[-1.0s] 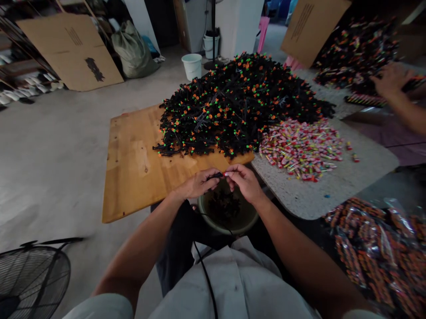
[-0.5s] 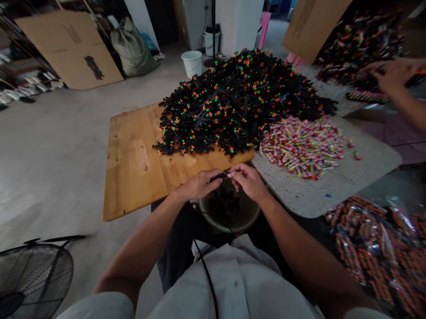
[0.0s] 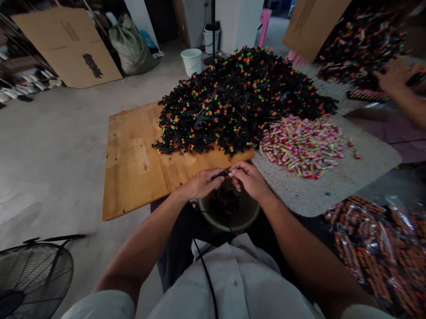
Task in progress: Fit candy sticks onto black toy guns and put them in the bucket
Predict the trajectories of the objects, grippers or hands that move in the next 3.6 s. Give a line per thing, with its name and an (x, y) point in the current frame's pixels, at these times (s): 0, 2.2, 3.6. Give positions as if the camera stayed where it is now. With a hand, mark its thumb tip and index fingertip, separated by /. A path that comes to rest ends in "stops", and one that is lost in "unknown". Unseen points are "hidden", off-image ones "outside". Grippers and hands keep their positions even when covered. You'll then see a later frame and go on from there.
black toy gun: hidden (208, 155) (220, 171)
left hand: (224, 178)/(223, 183) (213, 162)/(215, 155) (231, 171)/(234, 172)

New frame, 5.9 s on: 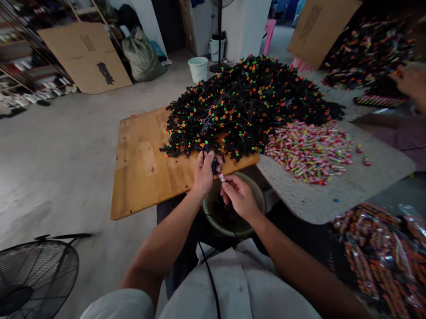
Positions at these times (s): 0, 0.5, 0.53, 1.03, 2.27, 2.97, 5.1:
black toy gun: hidden hidden hidden hidden (220, 161) (225, 170) hidden
black toy gun: hidden hidden hidden hidden hidden (195, 159) (203, 162)
left hand: (214, 150)/(212, 159) (213, 149)/(214, 159) (213, 150)/(214, 159) (214, 155)/(216, 164) (216, 165)/(226, 161) (227, 170)/(227, 166) (207, 164)/(199, 163)
right hand: (223, 182)/(221, 181) (224, 182)/(219, 186) (224, 182)/(219, 187) (222, 188)/(223, 198) (269, 163)/(272, 163) (234, 174)/(233, 174) (281, 161)/(288, 161)

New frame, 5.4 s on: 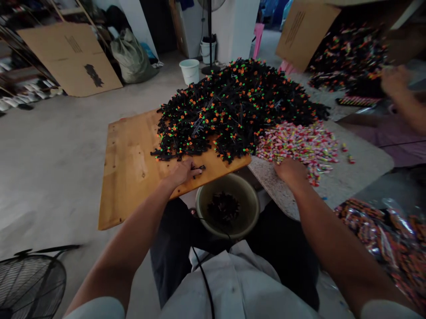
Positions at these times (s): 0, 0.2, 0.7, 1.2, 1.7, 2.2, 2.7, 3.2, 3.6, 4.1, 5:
black toy gun: (196, 167) (201, 169) (217, 175) (217, 175) (219, 179) (223, 202) hidden hidden hidden hidden hidden
candy stick: hidden (279, 163) (235, 175) (235, 176) (234, 179) (237, 192) hidden hidden hidden hidden hidden
black toy gun: hidden hidden hidden hidden hidden hidden hidden (203, 151) (208, 154) (215, 165) (219, 175)
left hand: (200, 171)/(194, 168) (205, 173)/(203, 168) (224, 176)/(227, 173) (226, 176)/(229, 174) (225, 179)/(229, 179) (228, 178)/(229, 179) (238, 152)/(234, 142) (206, 153)/(204, 150) (206, 157)/(212, 148) (215, 166)/(224, 157) (226, 177)/(225, 168)
right hand: (276, 164)/(280, 165) (271, 164)/(273, 165) (235, 173)/(235, 173) (236, 176)/(238, 176) (237, 177)/(236, 177) (256, 170)/(253, 170) (269, 156)/(270, 155) unknown

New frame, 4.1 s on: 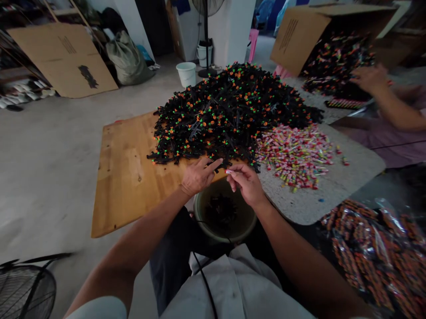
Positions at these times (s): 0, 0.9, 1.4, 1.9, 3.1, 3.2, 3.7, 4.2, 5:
black toy gun: (213, 168) (217, 179) (217, 182) (222, 207) hidden hidden hidden hidden hidden
candy stick: (232, 172) (236, 179) (236, 181) (235, 214) hidden hidden hidden hidden hidden
black toy gun: hidden hidden hidden hidden (227, 168) (229, 168) (228, 170) (227, 177) hidden
candy stick: hidden hidden hidden hidden (246, 167) (245, 167) (244, 171) (241, 175) hidden
left hand: (212, 169)/(221, 160) (224, 181)/(223, 171) (225, 181)/(224, 177) (222, 177)/(223, 174) (234, 170)/(239, 165) (235, 171)/(239, 167) (235, 172)/(239, 170) (234, 182)/(235, 185) (213, 165)/(220, 161)
right hand: (230, 172)/(230, 171) (234, 178)/(234, 179) (235, 181)/(234, 181) (250, 180)/(247, 182) (246, 167)/(245, 166) (245, 168)/(245, 167) (244, 171)/(243, 171) (239, 176)/(237, 174) (275, 169)/(278, 166)

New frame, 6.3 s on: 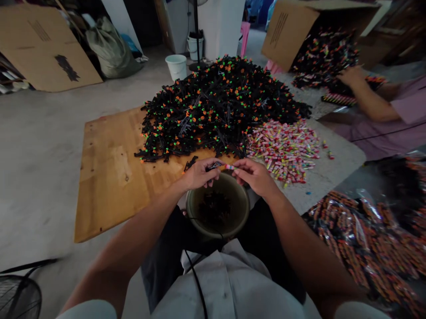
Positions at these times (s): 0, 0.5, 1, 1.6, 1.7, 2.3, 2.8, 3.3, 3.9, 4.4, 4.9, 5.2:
black toy gun: (212, 167) (215, 170) (213, 178) (218, 202) (218, 202) hidden hidden hidden hidden hidden hidden hidden
candy stick: (231, 167) (230, 170) (227, 176) (231, 193) (229, 201) hidden hidden hidden hidden hidden hidden hidden
black toy gun: (190, 163) (190, 163) (190, 163) (190, 163) (194, 162) (196, 162) (205, 167) (207, 173) (205, 185) (210, 200) hidden hidden
candy stick: hidden hidden hidden hidden hidden hidden (242, 164) (226, 172) (224, 177) (222, 198) hidden hidden
left hand: (222, 171)/(225, 165) (224, 174)/(227, 172) (223, 183)/(223, 186) (215, 181)/(213, 183) (202, 166)/(199, 169) (201, 166)/(198, 162) (214, 171)/(216, 166) (220, 175)/(222, 174) (218, 183)/(223, 184) (219, 203)/(216, 204) (239, 158)/(241, 152) (232, 153)/(232, 145)
right hand: (235, 169)/(234, 167) (233, 170)/(230, 167) (231, 176)/(228, 173) (239, 184)/(235, 184) (254, 174)/(251, 174) (266, 164)/(272, 163) (244, 166)/(245, 166) (232, 172)/(228, 169) (231, 177)/(225, 175) (231, 193)/(224, 188) (269, 161)/(275, 160) (271, 165)/(272, 161)

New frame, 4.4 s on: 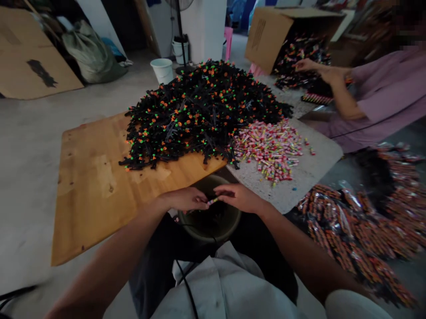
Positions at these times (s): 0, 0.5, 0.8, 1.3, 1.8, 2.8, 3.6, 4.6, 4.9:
left hand: (210, 207)/(207, 208) (228, 160)/(229, 154) (221, 155)/(220, 148) (194, 153)/(197, 155) (190, 153)/(196, 150) (195, 158)/(199, 157) (195, 152)/(202, 149) (196, 159)/(208, 169) (196, 164)/(205, 169)
right hand: (221, 196)/(214, 192) (256, 161)/(263, 159) (259, 165)/(260, 161) (214, 169)/(217, 172) (201, 178)/(202, 174) (215, 170)/(213, 169) (213, 175)/(211, 172) (216, 176)/(212, 174) (216, 177)/(212, 175)

